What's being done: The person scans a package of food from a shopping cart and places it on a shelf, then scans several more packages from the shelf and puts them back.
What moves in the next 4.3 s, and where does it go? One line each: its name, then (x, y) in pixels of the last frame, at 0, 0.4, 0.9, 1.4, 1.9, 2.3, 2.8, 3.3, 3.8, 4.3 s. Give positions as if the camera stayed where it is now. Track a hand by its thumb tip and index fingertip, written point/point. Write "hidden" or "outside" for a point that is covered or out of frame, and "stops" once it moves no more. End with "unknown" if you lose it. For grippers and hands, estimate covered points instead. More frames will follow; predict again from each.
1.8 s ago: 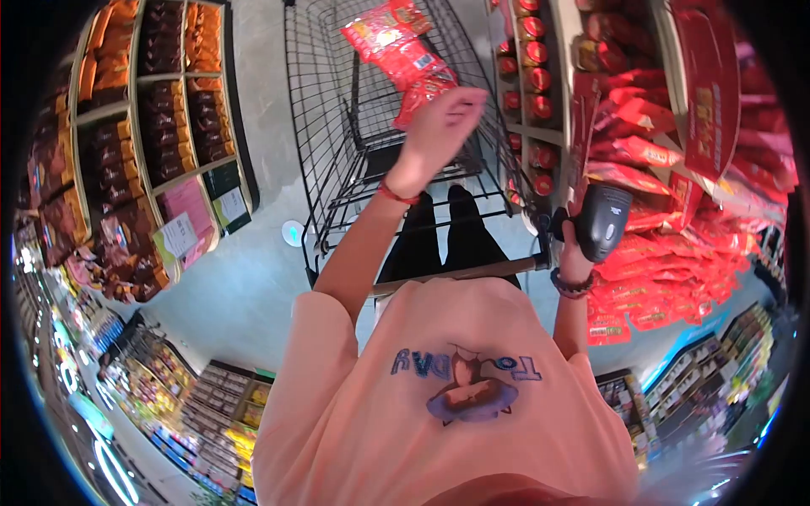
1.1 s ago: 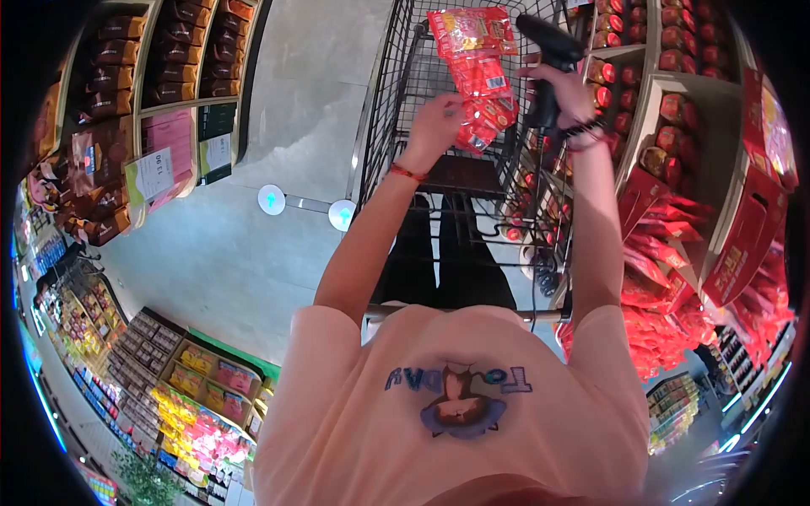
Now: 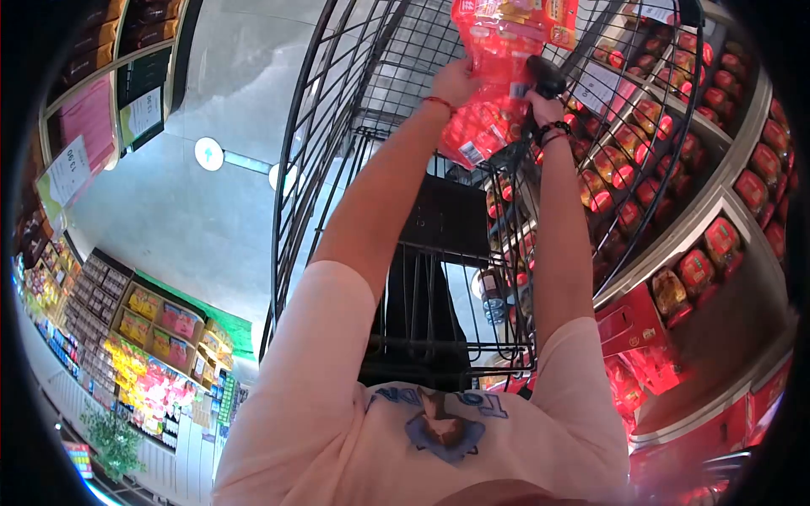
black handheld barcode scanner: (545, 78) (530, 106) (525, 113) (528, 116) (521, 96) (525, 85) (638, 71) outside outside (556, 487)
red food packet with green label: (499, 63) (485, 98) (487, 103) (479, 104) (460, 96) (463, 92) (522, 68) outside outside (531, 488)
red food packet with green label: (481, 130) (471, 140) (459, 151) (458, 152) (466, 151) (472, 152) (563, 162) outside outside (513, 489)
left hand: (484, 84)/(473, 70) (466, 114)/(452, 96) (479, 125)/(461, 104) (449, 138)/(454, 117) (455, 123)/(455, 113) (455, 118)/(456, 109) (493, 78)/(501, 94) outside outside (513, 495)/(525, 483)
right hand: (525, 93)/(535, 101) (510, 121)/(522, 130) (501, 126)/(514, 130) (506, 125)/(506, 130) (493, 103)/(512, 109) (498, 93)/(513, 98) (603, 99)/(626, 89) outside outside (540, 489)/(550, 485)

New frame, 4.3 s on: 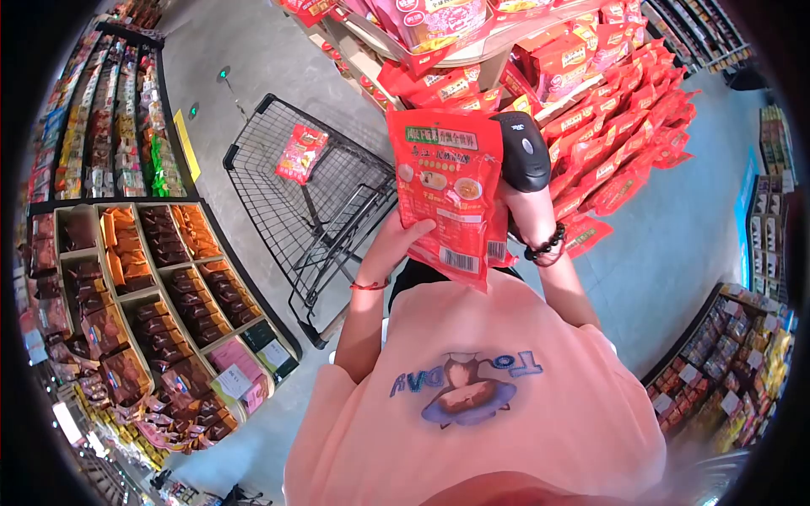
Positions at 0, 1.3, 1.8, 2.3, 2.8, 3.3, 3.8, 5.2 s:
black handheld barcode scanner: (520, 152) (486, 113) (524, 90) (512, 76) (496, 102) (523, 96) (487, 88) (581, 162)
red food packet with green label: (444, 195) (434, 135) (431, 135) (422, 147) (443, 137) (427, 138) (430, 134) (514, 181)
red food packet with green label: (497, 228) (499, 87) (505, 100) (487, 119) (517, 98) (495, 118) (508, 115) hidden
left hand: (431, 221)/(432, 204) (406, 123)/(440, 123) (405, 123)/(439, 125) (394, 133)/(427, 134) (412, 134)/(439, 128) (407, 134)/(435, 125) (412, 130)/(439, 122) (484, 153)/(486, 169)
right hand: (491, 180)/(492, 163) (465, 119)/(476, 113) (503, 107)/(507, 107) (500, 95)/(507, 95) (472, 122)/(479, 109) (501, 108)/(504, 109) (475, 107)/(485, 102) (557, 184)/(560, 156)

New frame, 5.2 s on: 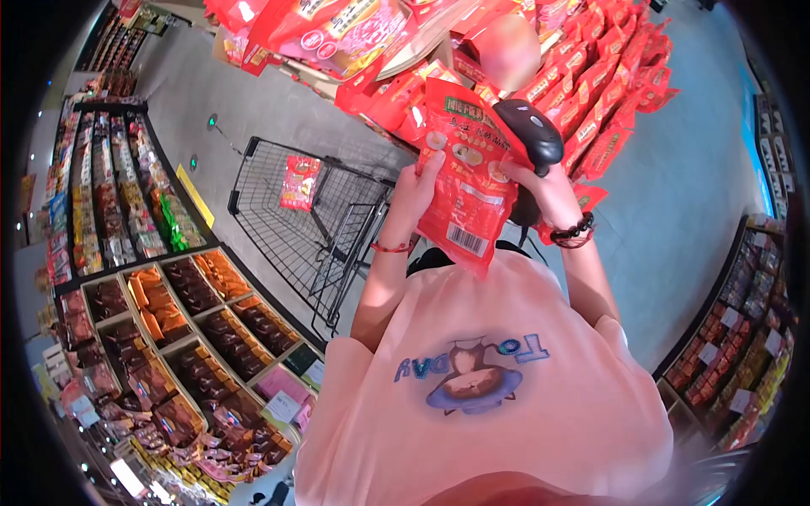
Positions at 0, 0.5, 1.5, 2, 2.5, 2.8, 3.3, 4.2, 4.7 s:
black handheld barcode scanner: (530, 137) (488, 74) (628, 157) (610, 148) (597, 144) (607, 148) (596, 147) (593, 150) (410, 237)
red food packet with green label: (470, 175) (465, 117) (420, 81) (422, 65) (437, 92) (433, 76) (435, 72) (428, 88) (428, 88)
left hand: (436, 154)/(447, 167) (490, 154)/(470, 117) (422, 114)/(420, 110) (414, 106)/(416, 107) (428, 114)/(427, 111) (421, 106)/(424, 100) (413, 103)/(420, 101) (395, 176)/(372, 157) (337, 283)/(326, 276)
right hand: (509, 168)/(508, 136) (468, 109)/(480, 92) (612, 165)/(607, 161) (595, 163)/(595, 156) (585, 164)/(584, 158) (595, 164)/(593, 160) (585, 166)/(585, 167) (587, 181)/(569, 167) (416, 268)/(409, 262)

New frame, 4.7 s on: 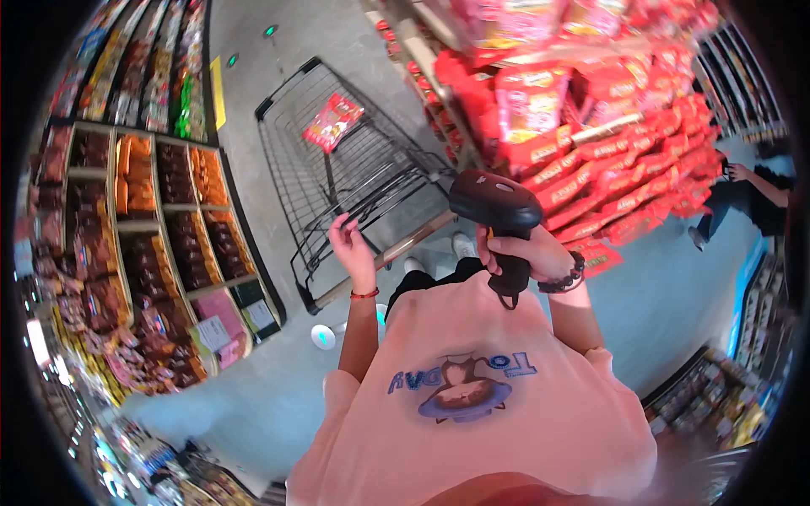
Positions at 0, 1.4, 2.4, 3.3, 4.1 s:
black handheld barcode scanner: (497, 210) (312, 88) (338, 111) (308, 104) (231, 219)
red and pink food packet: (333, 121) (333, 121) (319, 123) (301, 124) (212, 243)
black wire shopping cart: (352, 177) (318, 165) (313, 162) (305, 160) (294, 171)
left hand: (353, 228)/(345, 216) (293, 239)/(281, 237) (296, 237)/(288, 234) (289, 231)/(281, 229) (296, 261)/(282, 253)
right hand: (492, 241)/(482, 233) (307, 90)/(309, 95) (331, 111)/(333, 111) (306, 115)/(311, 113) (238, 244)/(227, 206)

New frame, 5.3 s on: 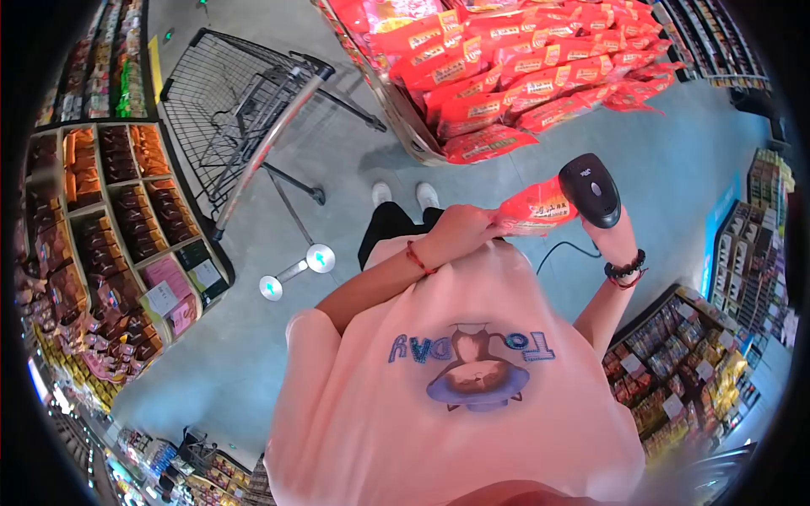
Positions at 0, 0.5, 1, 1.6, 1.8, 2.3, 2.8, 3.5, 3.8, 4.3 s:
black handheld barcode scanner: (590, 191) (591, 172) (564, 136) (574, 150) (573, 146) (574, 147) (573, 143) (571, 136) (569, 133) (555, 129)
red and pink food packet: (534, 210) (526, 176) (511, 153) (512, 162) (508, 158) (508, 159) (504, 157) (503, 154) stops
left hand: (504, 232)/(498, 220) (490, 184)/(499, 167) (480, 174)/(477, 162) (469, 171)/(467, 160) (468, 167)/(466, 161) (467, 184)/(462, 162) (463, 167)/(462, 162) (457, 170)/(449, 165) (461, 156)/(459, 151) (462, 162)/(458, 159)
right hand: (584, 217)/(587, 203) (566, 184)/(572, 172) (544, 145)/(551, 135) (553, 150)/(557, 146) (551, 145)/(557, 142) (551, 147)/(557, 142) (550, 143)/(557, 139) (549, 139)/(554, 134) (546, 136)/(550, 132) (531, 137)/(534, 131)

